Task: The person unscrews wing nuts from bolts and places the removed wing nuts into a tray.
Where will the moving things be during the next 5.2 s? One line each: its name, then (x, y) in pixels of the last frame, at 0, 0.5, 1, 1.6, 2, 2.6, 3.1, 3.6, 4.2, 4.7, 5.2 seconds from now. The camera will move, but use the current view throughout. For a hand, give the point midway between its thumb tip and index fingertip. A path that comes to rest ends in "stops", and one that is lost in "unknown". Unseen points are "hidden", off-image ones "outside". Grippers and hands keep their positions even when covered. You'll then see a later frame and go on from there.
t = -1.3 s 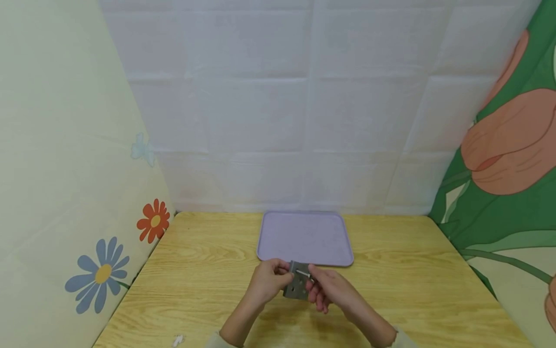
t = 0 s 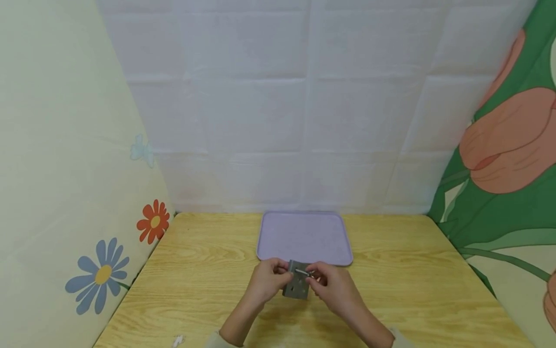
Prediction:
right hand: (308, 281) (309, 280) (308, 279) (306, 275) (307, 277) (308, 274) (313, 273) (312, 269) (309, 277) (308, 279) (305, 280)

